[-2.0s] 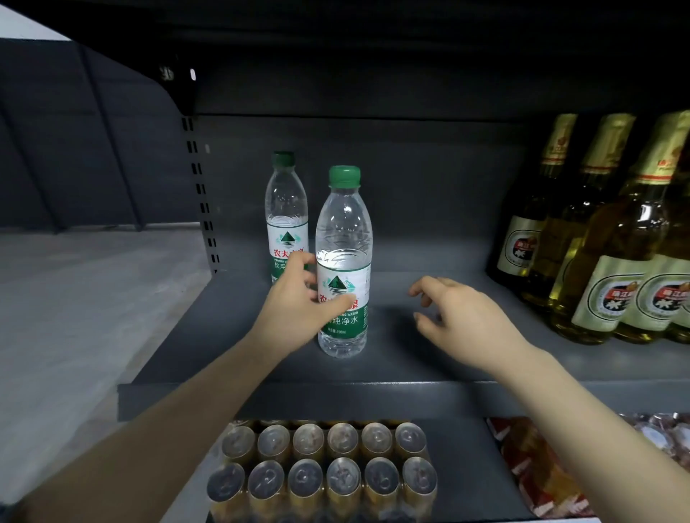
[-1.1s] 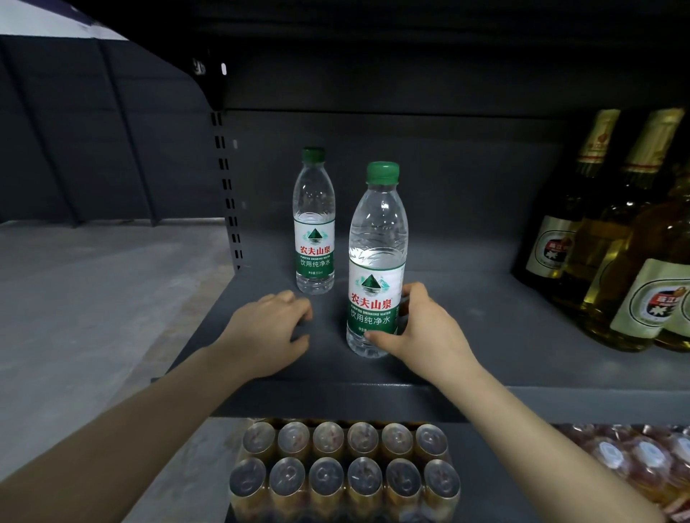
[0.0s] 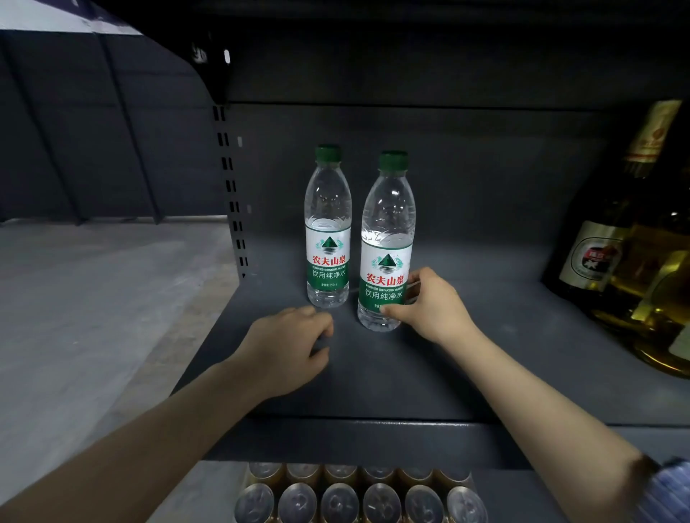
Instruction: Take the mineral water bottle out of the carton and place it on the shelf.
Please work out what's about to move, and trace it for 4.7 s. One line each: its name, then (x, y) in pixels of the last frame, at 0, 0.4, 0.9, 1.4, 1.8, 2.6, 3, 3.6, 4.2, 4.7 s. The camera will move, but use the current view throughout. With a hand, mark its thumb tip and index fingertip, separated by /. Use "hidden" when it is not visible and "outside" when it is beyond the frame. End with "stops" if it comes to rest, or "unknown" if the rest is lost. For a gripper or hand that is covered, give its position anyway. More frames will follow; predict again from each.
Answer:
clear water bottle with green cap: (386, 244) (381, 236) (376, 232) stops
left hand: (329, 342)/(332, 326) (335, 328)/(339, 316) (340, 328)/(342, 316) (346, 330)/(350, 316) (357, 333)/(359, 319) (447, 392)/(442, 363) (506, 489)/(493, 454) outside unknown
right hand: (378, 310)/(402, 286) (380, 299)/(397, 277) (374, 292)/(392, 271) (372, 290)/(390, 269) (384, 297)/(403, 278) (487, 357)/(488, 324) (550, 426)/(534, 379) outside/(648, 498) outside unknown

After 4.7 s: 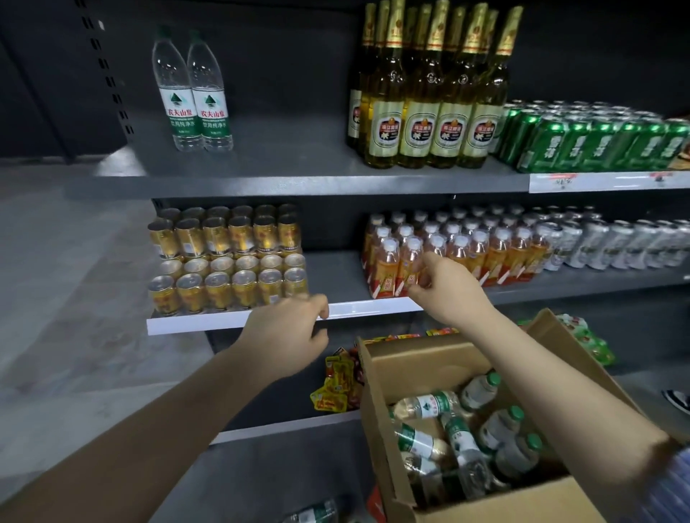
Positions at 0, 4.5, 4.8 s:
clear water bottle with green cap: hidden (453, 431) (465, 403)
left hand: (329, 315)/(330, 300) (443, 355)/(443, 350) (458, 335)/(457, 330)
right hand: (410, 282)/(413, 270) (456, 436)/(451, 418) (457, 403)/(460, 397)

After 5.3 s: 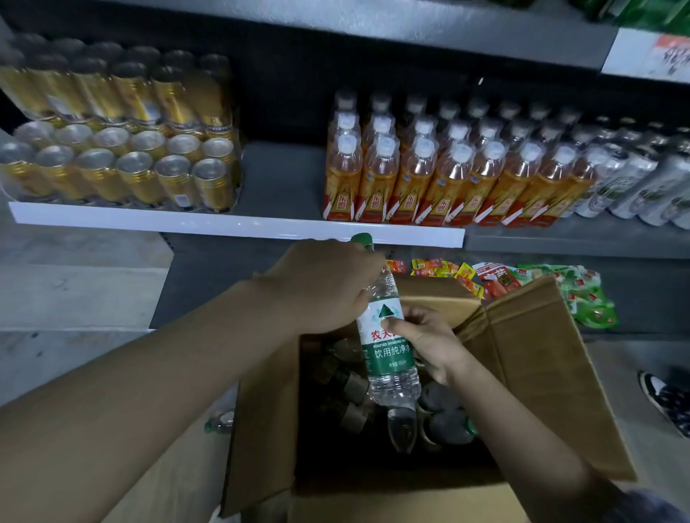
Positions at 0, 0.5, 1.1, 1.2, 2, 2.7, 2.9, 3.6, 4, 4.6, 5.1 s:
clear water bottle with green cap: (383, 321) (309, 250) (115, 159) (92, 134) outside outside outside outside outside outside outside
left hand: (378, 279)/(375, 267) (277, 224)/(280, 214) outside outside outside outside outside outside outside outside outside
right hand: (378, 325)/(379, 316) (320, 260)/(316, 255) (126, 194)/(151, 164) (103, 176)/(131, 142) outside outside outside outside outside outside outside

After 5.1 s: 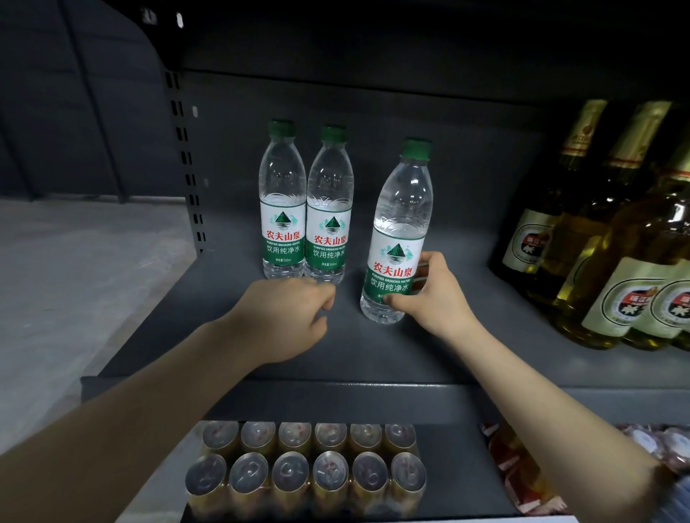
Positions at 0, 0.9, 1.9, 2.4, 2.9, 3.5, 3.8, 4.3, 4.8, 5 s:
clear water bottle with green cap: (398, 233) (376, 212) (371, 216) (371, 216) (371, 216) (371, 216) (371, 216) (371, 216) hidden hidden
left hand: (331, 299)/(337, 289) (324, 292)/(329, 285) (350, 302)/(352, 292) (409, 343)/(406, 324) (488, 493)/(476, 455) outside outside outside outside outside
right hand: (384, 296)/(407, 259) (366, 266)/(386, 237) (384, 275)/(401, 243) (465, 303)/(471, 277) (536, 380)/(541, 355) outside outside outside outside outside

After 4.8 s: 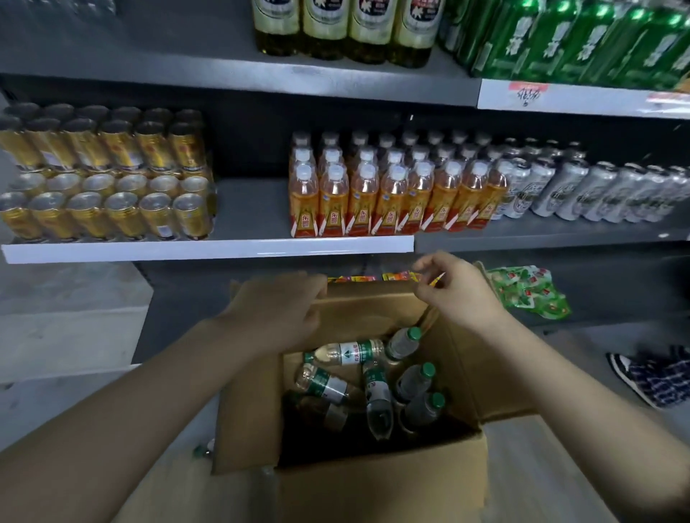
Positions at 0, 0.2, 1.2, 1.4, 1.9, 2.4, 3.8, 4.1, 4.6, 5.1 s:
clear water bottle with green cap: (377, 396) (377, 396) (377, 396) (377, 396) (377, 396) (379, 402) (361, 378) (351, 360) (324, 328) (273, 300)
left hand: (324, 300)/(324, 289) (341, 317)/(342, 304) (359, 375)/(375, 362) (361, 385)/(382, 372) (366, 392)/(390, 389) (381, 401)/(399, 401) (363, 396)/(367, 361) (360, 379)/(353, 345) (337, 352)/(317, 317) (287, 314)/(259, 287)
right hand: (414, 284)/(411, 267) (424, 307)/(420, 289) (427, 357)/(424, 336) (424, 363)/(419, 344) (417, 356)/(410, 341) (403, 349)/(397, 334) (414, 317)/(406, 297) (409, 298)/(402, 275) (392, 273)/(379, 251) (348, 253)/(338, 227)

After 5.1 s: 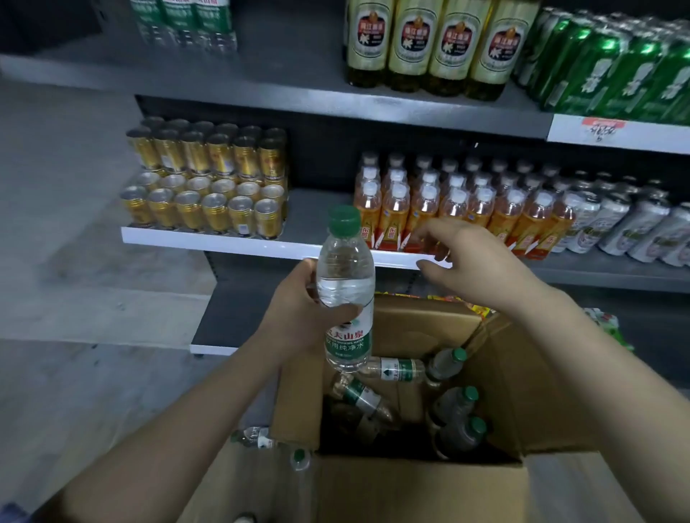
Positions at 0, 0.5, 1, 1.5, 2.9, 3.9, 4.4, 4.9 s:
clear water bottle with green cap: (346, 293) (176, 202) (38, 123) (63, 24) outside outside outside outside
left hand: (357, 307)/(338, 280) (231, 227)/(210, 196) (129, 164)/(100, 130) (128, 57)/(105, 35) outside (163, 41)/(170, 31) (178, 41)/(185, 36) (186, 44)/(193, 39)
right hand: (417, 260)/(410, 238) (307, 206)/(302, 186) (224, 163)/(220, 141) (220, 85)/(216, 66) (237, 27)/(238, 14) (184, 37)/(203, 10) (213, 33)/(235, 12) (235, 28)/(254, 8)

